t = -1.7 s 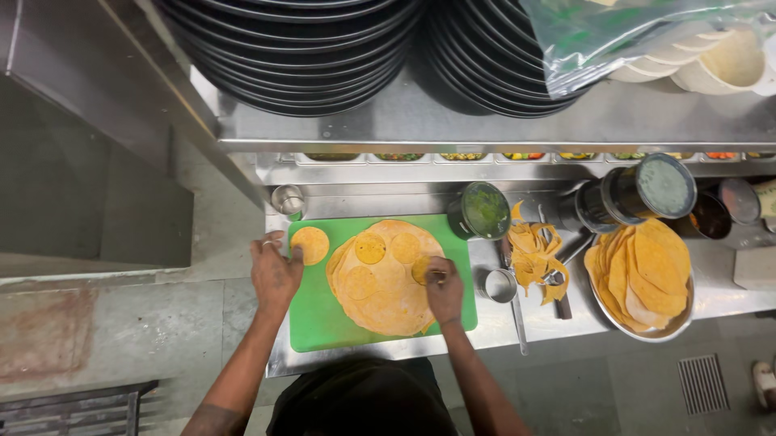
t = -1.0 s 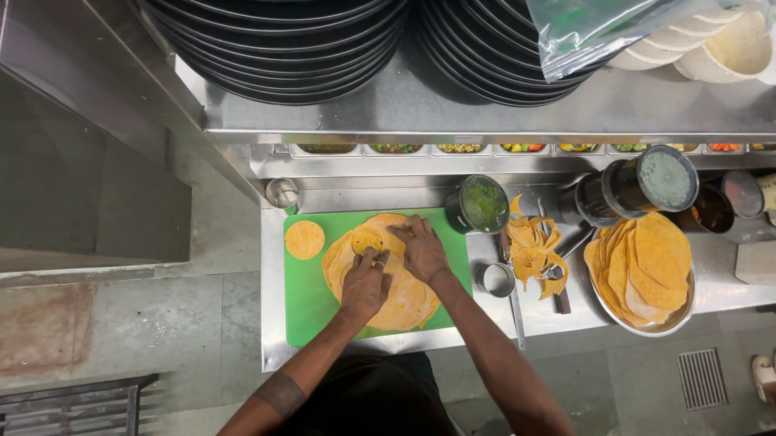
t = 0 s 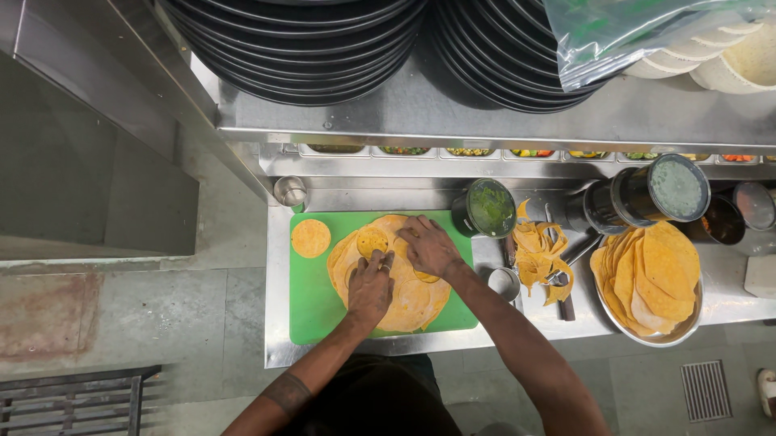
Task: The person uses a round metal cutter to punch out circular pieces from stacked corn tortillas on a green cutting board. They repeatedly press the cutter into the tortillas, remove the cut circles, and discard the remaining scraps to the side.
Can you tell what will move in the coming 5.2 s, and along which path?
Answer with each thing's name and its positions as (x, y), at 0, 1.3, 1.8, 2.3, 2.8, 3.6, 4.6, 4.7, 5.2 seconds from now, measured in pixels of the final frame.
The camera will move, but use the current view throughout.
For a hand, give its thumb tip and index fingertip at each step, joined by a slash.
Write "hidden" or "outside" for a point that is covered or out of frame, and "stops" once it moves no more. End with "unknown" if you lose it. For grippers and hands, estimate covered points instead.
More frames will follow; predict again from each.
small pale tortilla round: hidden (415, 299) (415, 299) (415, 299) (414, 299) (415, 302) (439, 305) (441, 307) (450, 301)
left hand: (391, 285)/(390, 254) (379, 287)/(365, 277) stops
right hand: (413, 250)/(400, 234) (421, 309)/(418, 279) (421, 303)/(420, 279) (420, 303)/(424, 272) (418, 304)/(424, 284) (419, 310)/(417, 290) (442, 301)/(444, 284) (446, 306)/(447, 286) (455, 303)/(457, 279)

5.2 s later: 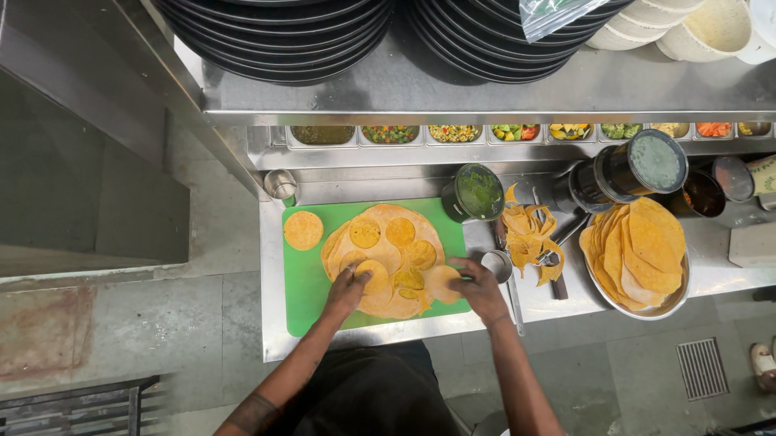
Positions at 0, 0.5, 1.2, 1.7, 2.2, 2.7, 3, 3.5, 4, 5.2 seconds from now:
small pale tortilla round: (443, 283) (376, 284) (371, 288) (313, 228) (305, 229) stops
left hand: (368, 273)/(354, 263) (364, 263)/(374, 261) (361, 281)/(369, 284) (308, 231)/(301, 228) (301, 240)/(280, 225) (361, 307)/(361, 285) (358, 305)/(358, 284) (360, 307)/(358, 283) (343, 274)/(330, 257) (343, 270)/(325, 251)
right hand: (447, 285)/(449, 262) (386, 279)/(386, 260) (376, 311)/(371, 263) (380, 306)/(384, 270) (402, 295)/(406, 281) (378, 300)/(387, 272) (375, 299)/(386, 274) (373, 299)/(386, 274) (372, 300)/(382, 285) (371, 300)/(378, 274)

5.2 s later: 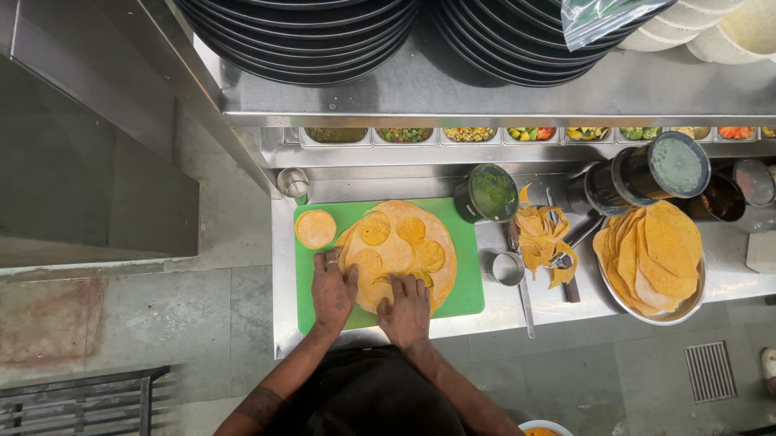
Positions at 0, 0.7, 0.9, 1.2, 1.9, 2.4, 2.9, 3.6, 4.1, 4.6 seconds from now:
small pale tortilla round: (382, 292) (385, 292) (386, 292) (387, 292) (388, 296) (440, 292) (434, 296) (432, 299) hidden hidden
small yellow tortilla round: hidden hidden hidden hidden hidden (391, 294) (395, 293) (390, 276) (408, 291) (394, 288)
left hand: (355, 270)/(338, 251) (355, 269)/(338, 250) (355, 272)/(338, 251) (355, 271)/(338, 252) (363, 286)/(359, 265) (391, 315)/(388, 278) (384, 307)/(385, 299) (382, 277)/(381, 276) (395, 284)/(393, 281) (377, 271)/(384, 264)
right hand: (383, 301)/(391, 275) (385, 300)/(389, 284) (385, 301)/(389, 285) (384, 302)/(386, 287) (390, 306)/(397, 274) (441, 295)/(458, 276) (436, 298)/(452, 278) (437, 300)/(435, 286) (434, 284)/(416, 275) (407, 280)/(400, 272)

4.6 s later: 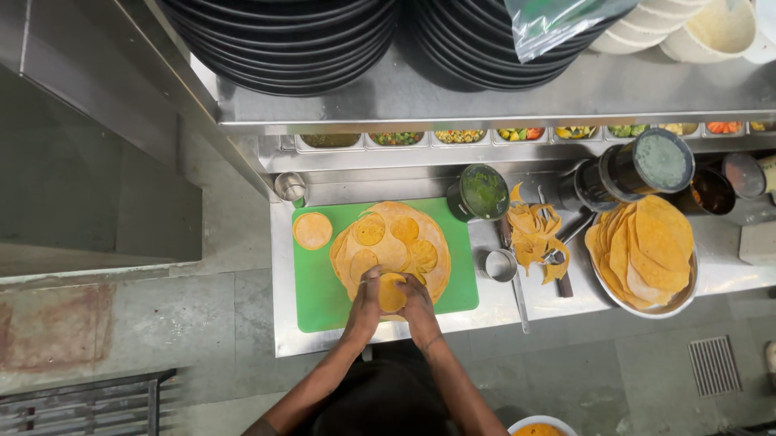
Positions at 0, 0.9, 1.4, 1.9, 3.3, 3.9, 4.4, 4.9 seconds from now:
small yellow tortilla round: (390, 292) (319, 241) (304, 238) (309, 232) stops
left hand: (372, 275)/(380, 269) (301, 246)/(294, 241) (284, 250)/(273, 243) (341, 278)/(329, 274) (421, 285)/(418, 269) (421, 284)/(420, 266) (422, 284)/(419, 266) (423, 277)/(421, 252)
right hand: (402, 284)/(396, 276) (326, 241)/(320, 223) (324, 252)/(320, 222) (392, 259)/(391, 247) (434, 263)/(449, 252) (430, 258)/(440, 259) (435, 257)/(439, 247) (443, 255)/(440, 245)

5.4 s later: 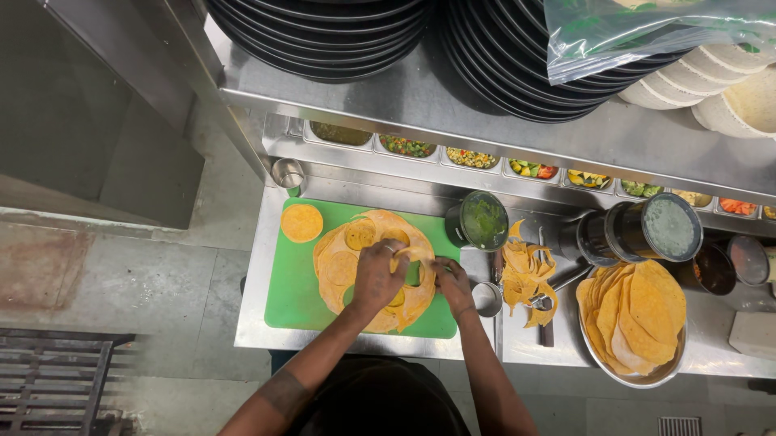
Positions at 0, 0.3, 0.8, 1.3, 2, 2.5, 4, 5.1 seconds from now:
small yellow tortilla round: (400, 258) (381, 265) (320, 234) (297, 227) stops
left hand: (406, 257)/(404, 249) (376, 261)/(370, 260) (306, 231)/(300, 227) (281, 229)/(277, 219) (380, 316)/(379, 303) (392, 333)/(390, 303) (384, 320)/(380, 287) (381, 320)/(381, 288)
right hand: (433, 266)/(432, 262) (427, 274)/(446, 257) (342, 233)/(339, 225) (318, 241)/(315, 219) (409, 298)/(409, 282) (401, 302)/(406, 286) (402, 297)/(415, 277) (405, 297)/(411, 276)

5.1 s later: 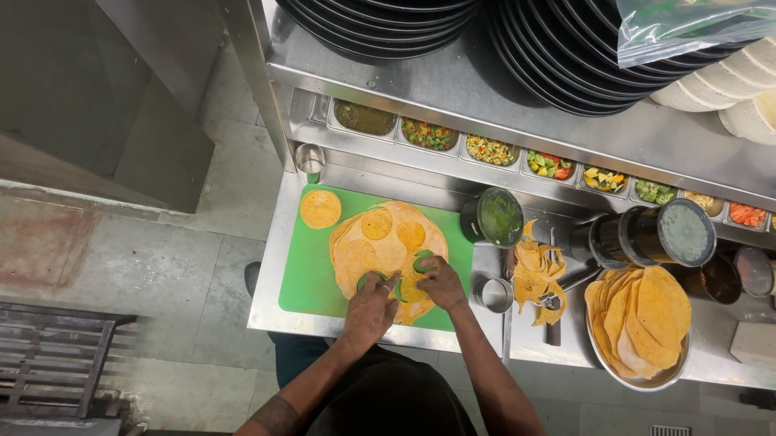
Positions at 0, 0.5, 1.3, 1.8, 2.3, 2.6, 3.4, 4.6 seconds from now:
small yellow tortilla round: (413, 288) (420, 295) (400, 292) (401, 285) (390, 284) (335, 215) (318, 203) (318, 203)
left hand: (395, 305)/(397, 274) (397, 305)/(397, 273) (408, 289)/(408, 286) (414, 293)/(410, 286) (398, 276)/(400, 274) (337, 209)/(332, 201) (392, 250)/(396, 240) (388, 260)/(397, 245)
right hand: (417, 286)/(423, 266) (425, 293)/(426, 275) (423, 289)/(419, 283) (421, 286)/(419, 288) (429, 277)/(423, 278) (425, 289)/(424, 289) (426, 244)/(424, 234) (404, 241)/(417, 232)

